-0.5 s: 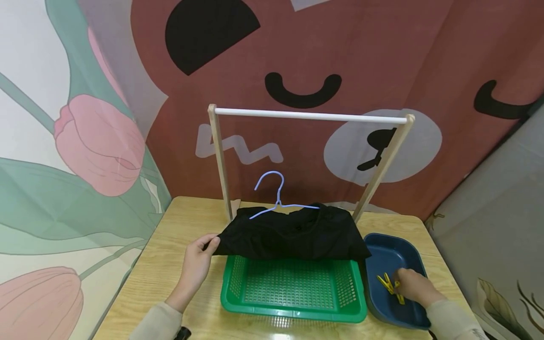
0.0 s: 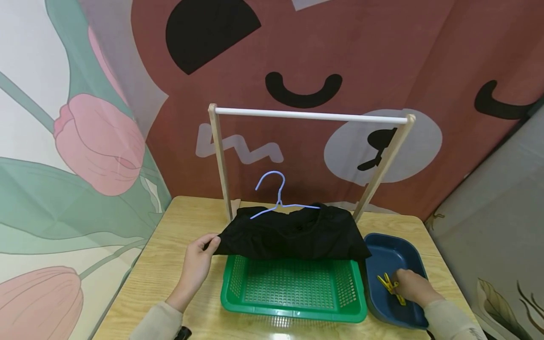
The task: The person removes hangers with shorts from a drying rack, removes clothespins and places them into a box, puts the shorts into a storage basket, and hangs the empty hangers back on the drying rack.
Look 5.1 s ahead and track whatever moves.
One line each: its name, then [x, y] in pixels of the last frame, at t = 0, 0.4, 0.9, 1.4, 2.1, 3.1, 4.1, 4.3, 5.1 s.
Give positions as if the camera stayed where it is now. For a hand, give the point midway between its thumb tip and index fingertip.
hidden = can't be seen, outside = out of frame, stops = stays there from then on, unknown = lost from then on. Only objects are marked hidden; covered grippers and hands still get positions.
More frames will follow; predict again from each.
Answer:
left hand: [223, 237] [223, 237] [223, 237] [223, 237] [223, 238] [223, 238] [224, 233] [228, 229] [245, 226]
right hand: [393, 290] [396, 288] [397, 275] [391, 257] [369, 227] [336, 213] [336, 217] [335, 218] [332, 221]

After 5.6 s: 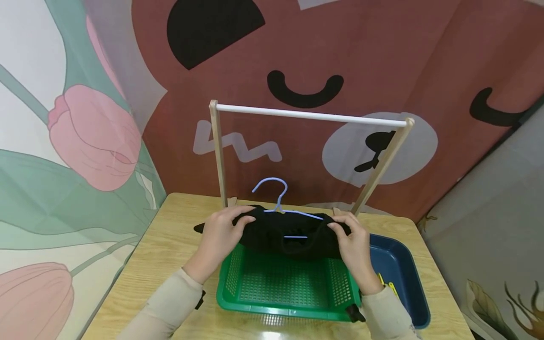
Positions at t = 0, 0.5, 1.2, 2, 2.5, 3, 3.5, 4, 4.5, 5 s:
black shorts: [283, 234] [283, 233] [287, 234] [292, 229] [293, 229] [292, 232] [288, 235] [287, 237] [293, 239] [296, 243]
light blue wire hanger: [279, 212] [283, 209] [273, 204] [259, 201] [253, 199] [252, 198] [253, 202] [257, 203] [263, 206] [266, 208]
left hand: [256, 214] [263, 208] [253, 204] [243, 205] [237, 204] [237, 204] [238, 210] [242, 212] [247, 213] [250, 213]
right hand: [331, 222] [332, 220] [335, 218] [357, 213] [363, 215] [356, 221] [340, 231] [325, 247] [310, 273] [304, 285]

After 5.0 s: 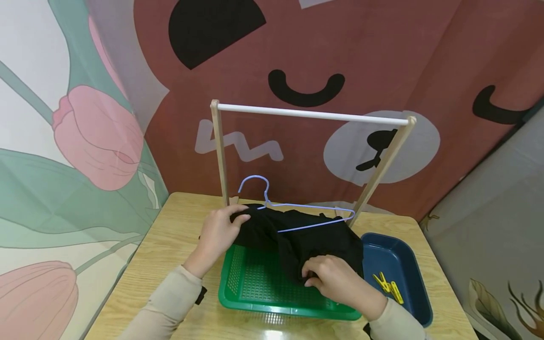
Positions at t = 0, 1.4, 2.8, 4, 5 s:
light blue wire hanger: [268, 207] [278, 214] [293, 217] [341, 215] [365, 214]
left hand: [252, 212] [259, 214] [257, 218] [252, 219] [255, 237]
right hand: [306, 284] [315, 225] [333, 215] [385, 212] [412, 217]

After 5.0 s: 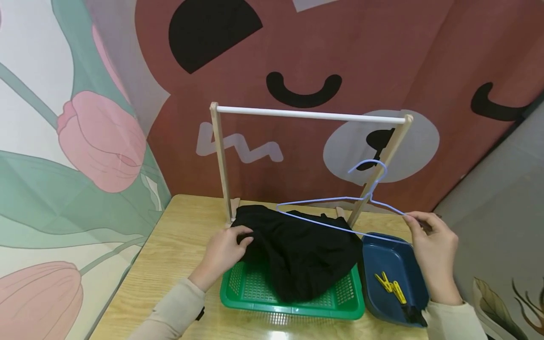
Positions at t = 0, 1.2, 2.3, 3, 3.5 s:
light blue wire hanger: [364, 212] [355, 217] [347, 223] [343, 227] [342, 230]
left hand: [255, 236] [256, 246] [225, 200] [215, 166] [222, 155]
right hand: [410, 215] [399, 221] [390, 226] [385, 229] [384, 232]

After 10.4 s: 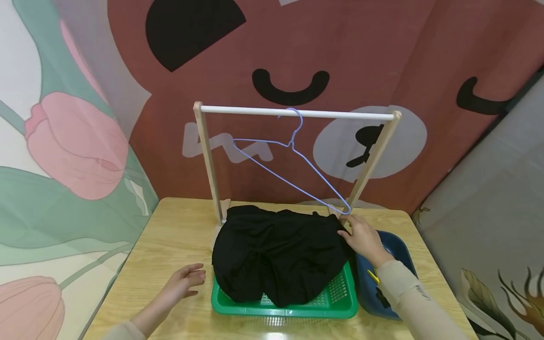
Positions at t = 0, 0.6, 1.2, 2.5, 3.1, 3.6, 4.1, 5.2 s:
black shorts: [280, 255] [280, 255] [279, 255] [266, 254] stops
left hand: [206, 269] [216, 281] stops
right hand: [341, 226] [337, 230] [331, 235] [278, 285] [266, 270] [252, 229] [252, 220] [271, 249]

